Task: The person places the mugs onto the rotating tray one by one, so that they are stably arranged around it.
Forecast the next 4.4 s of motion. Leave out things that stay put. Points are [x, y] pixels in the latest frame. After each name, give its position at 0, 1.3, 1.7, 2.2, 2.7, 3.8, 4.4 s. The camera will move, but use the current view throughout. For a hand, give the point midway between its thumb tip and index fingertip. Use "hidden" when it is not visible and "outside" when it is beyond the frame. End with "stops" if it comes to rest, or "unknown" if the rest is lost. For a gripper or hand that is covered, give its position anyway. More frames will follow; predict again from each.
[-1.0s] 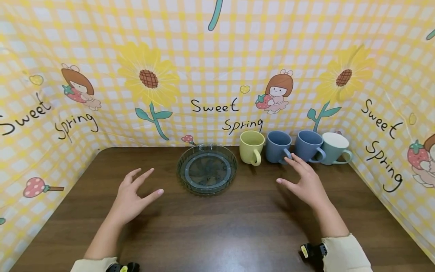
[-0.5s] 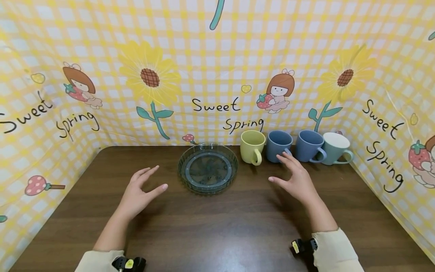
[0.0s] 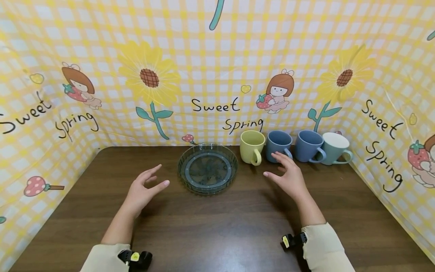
left hand: [159, 172] [168, 168] [172, 167] [175, 168] stops
right hand: [260, 163] [251, 157] [250, 156] [248, 157] [249, 156] [256, 157] [256, 155]

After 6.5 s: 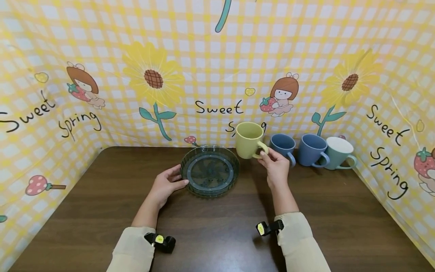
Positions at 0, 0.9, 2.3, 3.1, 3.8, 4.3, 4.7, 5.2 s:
yellow-green mug: [248, 140] [239, 138] [224, 137] [217, 136] [207, 140] [205, 143] [208, 145] [210, 144]
right hand: [254, 149] [246, 147] [233, 142] [227, 140] [218, 139] [216, 142] [218, 144] [220, 145]

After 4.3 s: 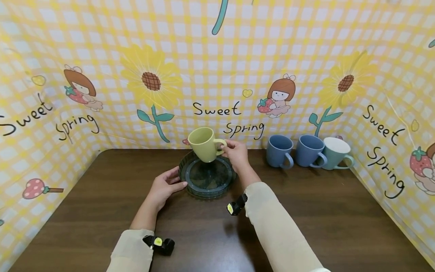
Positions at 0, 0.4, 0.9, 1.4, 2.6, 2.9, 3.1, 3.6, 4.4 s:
yellow-green mug: [203, 144] [206, 146] [208, 145] [213, 146] [209, 147] stops
right hand: [214, 143] [216, 146] [218, 147] [222, 147] [225, 148] [225, 149] [225, 150] [227, 152] [229, 154]

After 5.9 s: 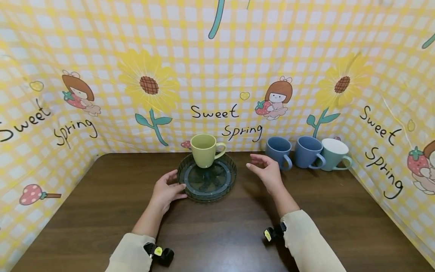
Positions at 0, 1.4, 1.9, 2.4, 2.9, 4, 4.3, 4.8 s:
left hand: [176, 177] [176, 178] [176, 178] [174, 175] [175, 172] stops
right hand: [241, 159] [263, 163] [274, 162] [280, 161] [281, 163] [278, 163] [279, 163] [284, 161]

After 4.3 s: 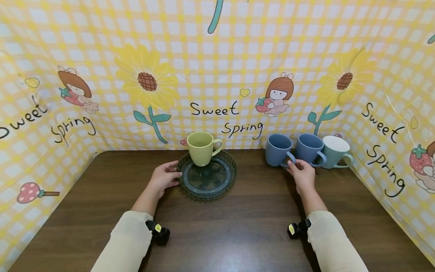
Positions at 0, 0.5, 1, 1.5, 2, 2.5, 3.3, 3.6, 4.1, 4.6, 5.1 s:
blue mug: [279, 150] [279, 150] [275, 153] [274, 154] [272, 155] [269, 157] [264, 158] [262, 157] [257, 157] [251, 158] [248, 158]
right hand: [280, 161] [284, 159] [283, 159] [282, 160] [280, 162] [279, 163] [275, 163] [272, 163] [268, 162] [263, 163] [259, 163]

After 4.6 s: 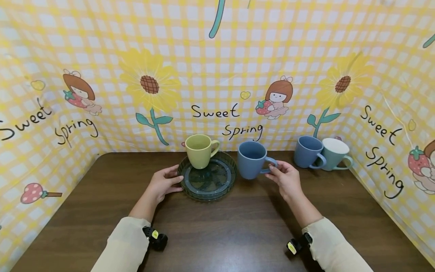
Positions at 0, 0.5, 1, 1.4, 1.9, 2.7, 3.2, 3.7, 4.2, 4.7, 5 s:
blue mug: [251, 159] [248, 159] [244, 157] [240, 156] [236, 156] [231, 153] [229, 150] [226, 150] [222, 152] stops
right hand: [263, 165] [259, 164] [256, 162] [252, 161] [248, 159] [241, 156] [240, 154] [236, 153] [233, 155] [231, 159] [231, 160]

